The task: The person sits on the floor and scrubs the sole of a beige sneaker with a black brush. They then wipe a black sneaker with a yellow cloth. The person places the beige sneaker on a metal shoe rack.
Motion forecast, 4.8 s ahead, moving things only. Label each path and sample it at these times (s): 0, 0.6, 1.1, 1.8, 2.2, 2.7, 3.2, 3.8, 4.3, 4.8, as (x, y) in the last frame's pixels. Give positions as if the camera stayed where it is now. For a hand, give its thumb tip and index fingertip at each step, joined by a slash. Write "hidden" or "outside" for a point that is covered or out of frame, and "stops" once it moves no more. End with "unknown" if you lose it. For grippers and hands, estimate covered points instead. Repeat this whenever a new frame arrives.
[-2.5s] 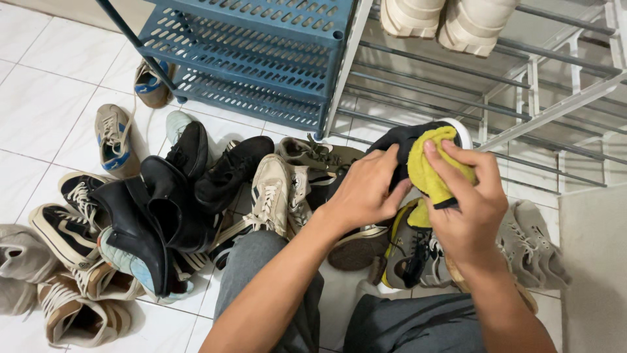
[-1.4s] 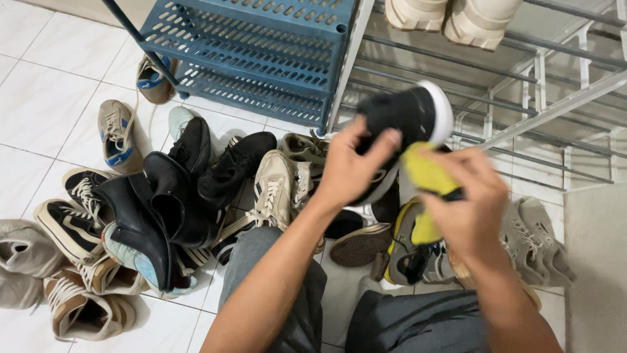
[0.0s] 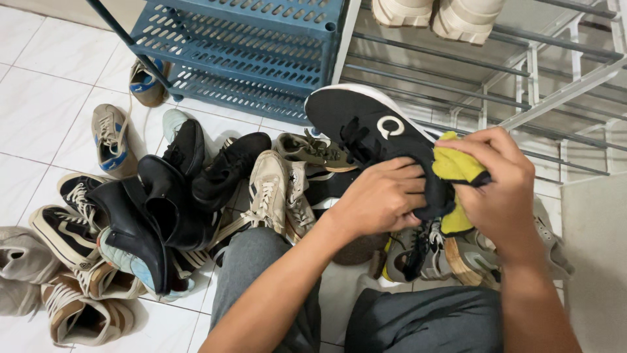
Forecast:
black sneaker with white sole and ring logo: (384, 135) (385, 146) (401, 132) (369, 120) (391, 158) (403, 170) (361, 129) (392, 168) (349, 126) (391, 157)
yellow cloth: (457, 175) (456, 184) (457, 175) (378, 189) (416, 181) (432, 159) (376, 199) (402, 160) (392, 199) (424, 192)
left hand: (413, 226)/(418, 206) (419, 230)/(421, 213) (408, 163)/(383, 161) (324, 109)/(350, 100) (364, 116)/(383, 114) (391, 150)/(412, 152) (342, 109)/(340, 94) (380, 133)/(384, 122) (307, 87)/(311, 78) (373, 120)/(378, 108)
right hand: (456, 171)/(447, 142) (459, 180)/(443, 139) (454, 168)/(453, 138) (395, 209)/(364, 177) (421, 182)/(412, 150) (434, 167)/(427, 132) (391, 218)/(364, 185) (403, 175)/(394, 141) (402, 219)/(379, 183) (385, 193)/(417, 147)

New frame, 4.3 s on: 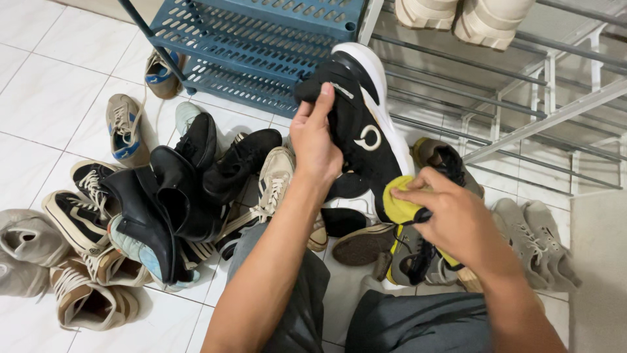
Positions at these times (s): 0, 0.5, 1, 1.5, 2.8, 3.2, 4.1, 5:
black sneaker with white sole and ring logo: (364, 127) (405, 160) (435, 160) (420, 147) (404, 151) (351, 121) (365, 129) (401, 139)
yellow cloth: (404, 202) (436, 196) (486, 194) (501, 168) (429, 183) (411, 241) (410, 211) (422, 185)
left hand: (325, 88)/(329, 78) (389, 123)/(395, 111) (393, 132)/(366, 97) (412, 135)/(390, 118) (401, 127)/(383, 135) (320, 90)/(345, 100) (336, 91)/(364, 99) (407, 130)/(404, 122)
right hand: (413, 222)/(391, 185) (397, 196)/(431, 151) (464, 174)/(457, 154) (495, 155)/(515, 135) (424, 176)/(418, 150) (402, 239)/(378, 215) (418, 217)/(392, 186) (424, 192)/(415, 156)

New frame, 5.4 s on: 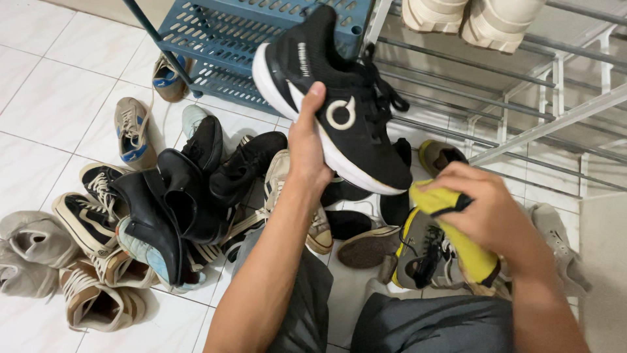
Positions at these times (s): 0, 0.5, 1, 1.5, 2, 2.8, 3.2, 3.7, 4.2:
black sneaker with white sole and ring logo: (335, 108) (390, 139) (395, 143) (411, 159) (408, 151) (430, 156) (412, 144) (388, 137) (404, 168)
yellow cloth: (449, 218) (453, 199) (449, 211) (515, 179) (418, 200) (477, 171) (427, 192) (421, 231) (458, 173)
left hand: (321, 90)/(342, 87) (373, 119)/(389, 114) (374, 115)/(404, 117) (407, 136)/(410, 138) (410, 142)/(387, 131) (443, 183)/(397, 138) (417, 150)/(374, 126) (377, 112)/(359, 109) (428, 173)/(384, 121)
right hand: (439, 214)/(423, 182) (438, 181)/(448, 159) (440, 204)/(437, 179) (508, 163)/(530, 153) (421, 199)/(415, 172) (477, 159)/(494, 150) (416, 189)/(428, 164) (409, 233)/(400, 205) (459, 173)/(467, 148)

